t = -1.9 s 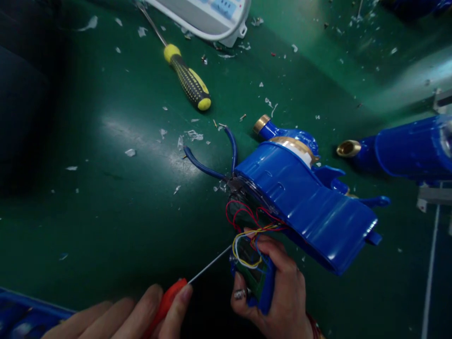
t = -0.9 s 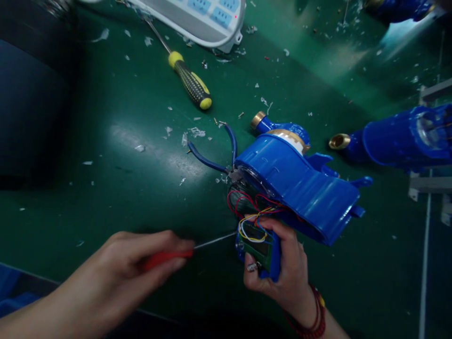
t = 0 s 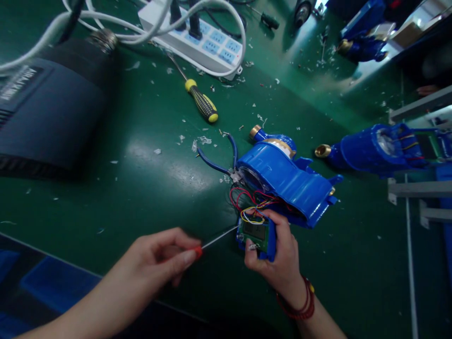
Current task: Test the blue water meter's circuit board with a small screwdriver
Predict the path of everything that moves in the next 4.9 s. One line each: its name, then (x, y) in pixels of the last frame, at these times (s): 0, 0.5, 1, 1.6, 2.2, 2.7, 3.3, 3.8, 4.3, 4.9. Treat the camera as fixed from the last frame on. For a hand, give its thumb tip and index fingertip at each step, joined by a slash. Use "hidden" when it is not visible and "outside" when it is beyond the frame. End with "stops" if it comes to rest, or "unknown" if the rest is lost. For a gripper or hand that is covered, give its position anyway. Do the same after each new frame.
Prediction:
small red-handled screwdriver: (197, 250) (200, 258) (210, 256) (207, 252) (207, 238) (210, 243) (192, 237) (190, 206) stops
LCD circuit board in blue holder: (256, 235) (256, 235) (254, 233) (257, 231) (262, 226) (263, 226) (261, 229) (263, 234) (261, 236) (260, 238)
left hand: (201, 253)/(200, 254) (175, 284)/(201, 262) (194, 290)/(213, 265) (211, 265)/(217, 252) (193, 256)/(216, 240) (201, 263)/(213, 245) (177, 260)/(195, 237) (240, 226)/(237, 218) (242, 221)/(237, 228) (242, 213)/(235, 221)
right hand: (250, 242)/(258, 214) (250, 242)/(259, 213) (248, 237)/(260, 211) (250, 235)/(263, 210) (258, 233)/(270, 208) (259, 230)/(272, 207) (258, 234)/(272, 210) (253, 241)/(270, 214) (253, 244)/(270, 216) (240, 269)/(270, 215)

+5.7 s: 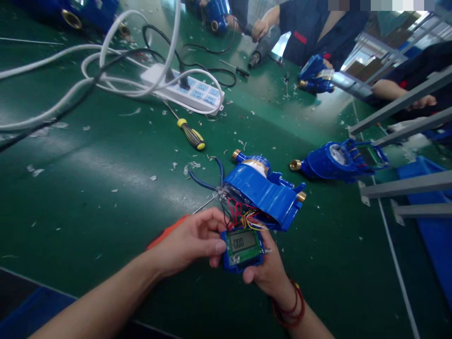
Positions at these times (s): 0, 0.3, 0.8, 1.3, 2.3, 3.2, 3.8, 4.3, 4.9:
left hand: (226, 247)/(227, 228) (226, 258)/(229, 228) (229, 233)/(234, 228) (232, 238)/(238, 227) (231, 224)/(225, 228) unknown
right hand: (246, 284)/(245, 219) (240, 283)/(242, 219) (234, 278)/(258, 228) (232, 280)/(260, 233) (231, 282)/(257, 230) (225, 279)/(256, 232) (225, 275)/(251, 226) (227, 270)/(257, 230) (223, 279)/(252, 232)

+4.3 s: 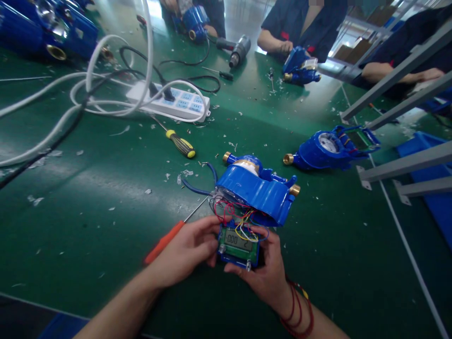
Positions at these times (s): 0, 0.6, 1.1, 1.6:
left hand: (225, 241)/(232, 219) (231, 242)/(232, 228) (228, 236)/(232, 228) (222, 245)/(235, 224)
right hand: (227, 273)/(252, 230) (223, 283)/(248, 232) stops

